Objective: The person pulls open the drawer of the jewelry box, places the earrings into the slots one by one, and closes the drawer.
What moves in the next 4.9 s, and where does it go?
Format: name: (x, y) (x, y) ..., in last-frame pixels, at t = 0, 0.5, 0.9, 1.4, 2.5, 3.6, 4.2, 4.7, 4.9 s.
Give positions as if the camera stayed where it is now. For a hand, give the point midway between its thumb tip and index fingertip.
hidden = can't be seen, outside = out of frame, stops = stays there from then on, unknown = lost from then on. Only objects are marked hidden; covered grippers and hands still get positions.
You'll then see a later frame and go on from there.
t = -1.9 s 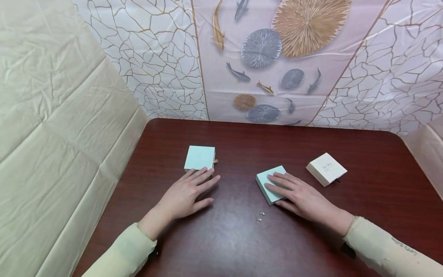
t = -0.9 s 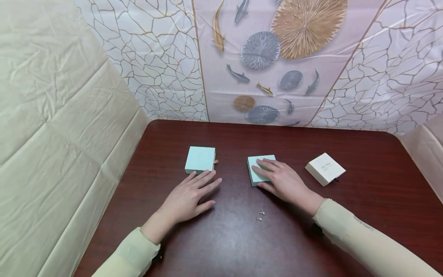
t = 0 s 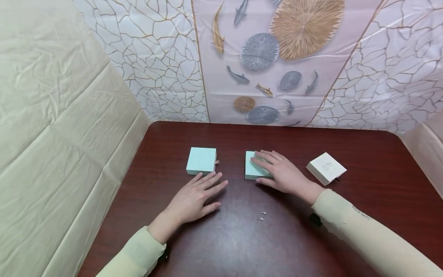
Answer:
left hand: (228, 192) (231, 192) (232, 192) (241, 183) (264, 171) stops
right hand: (258, 170) (259, 171) (254, 170) (266, 164) (280, 164) (278, 163) (277, 163) (275, 164) (273, 164)

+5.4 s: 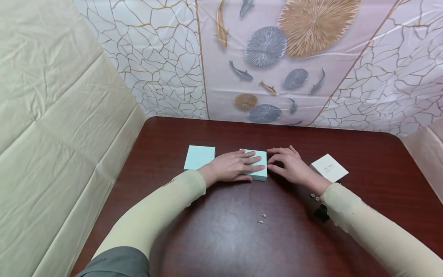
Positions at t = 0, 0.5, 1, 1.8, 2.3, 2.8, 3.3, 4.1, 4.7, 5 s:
right hand: (272, 165) (272, 165) (273, 166) (277, 167) (281, 167) (288, 168) (289, 168) (287, 177) (274, 200) (270, 210)

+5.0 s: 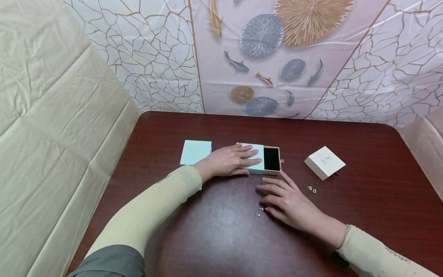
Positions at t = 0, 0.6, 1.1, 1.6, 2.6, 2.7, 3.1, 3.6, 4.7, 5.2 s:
small stud earring: (261, 209) (261, 208) (260, 207) (263, 198) (269, 179) (270, 174) (271, 161) (270, 156) stops
right hand: (267, 205) (264, 207) (265, 205) (266, 202) (275, 179) (276, 174) (277, 160) (276, 155) stops

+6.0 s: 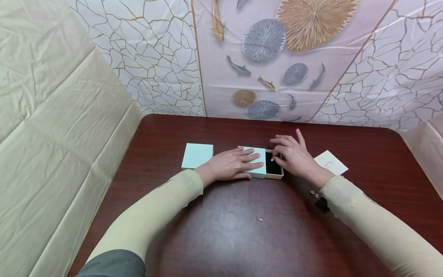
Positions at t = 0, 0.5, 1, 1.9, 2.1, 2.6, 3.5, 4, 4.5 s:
right hand: (278, 158) (278, 157) (280, 158) (281, 180) (278, 185) (271, 201) (264, 219) (265, 217) (264, 213)

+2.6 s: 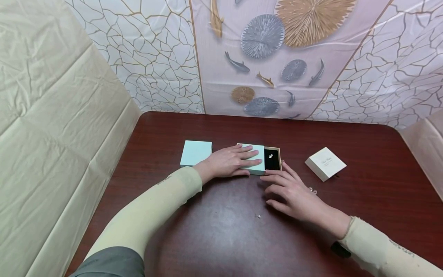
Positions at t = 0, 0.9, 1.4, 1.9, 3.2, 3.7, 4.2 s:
small stud earring: (258, 216) (258, 216) (258, 215) (256, 212) (267, 183) (272, 174) (273, 165)
right hand: (270, 198) (262, 215) (263, 214) (263, 210) (274, 183) (276, 173) (278, 166)

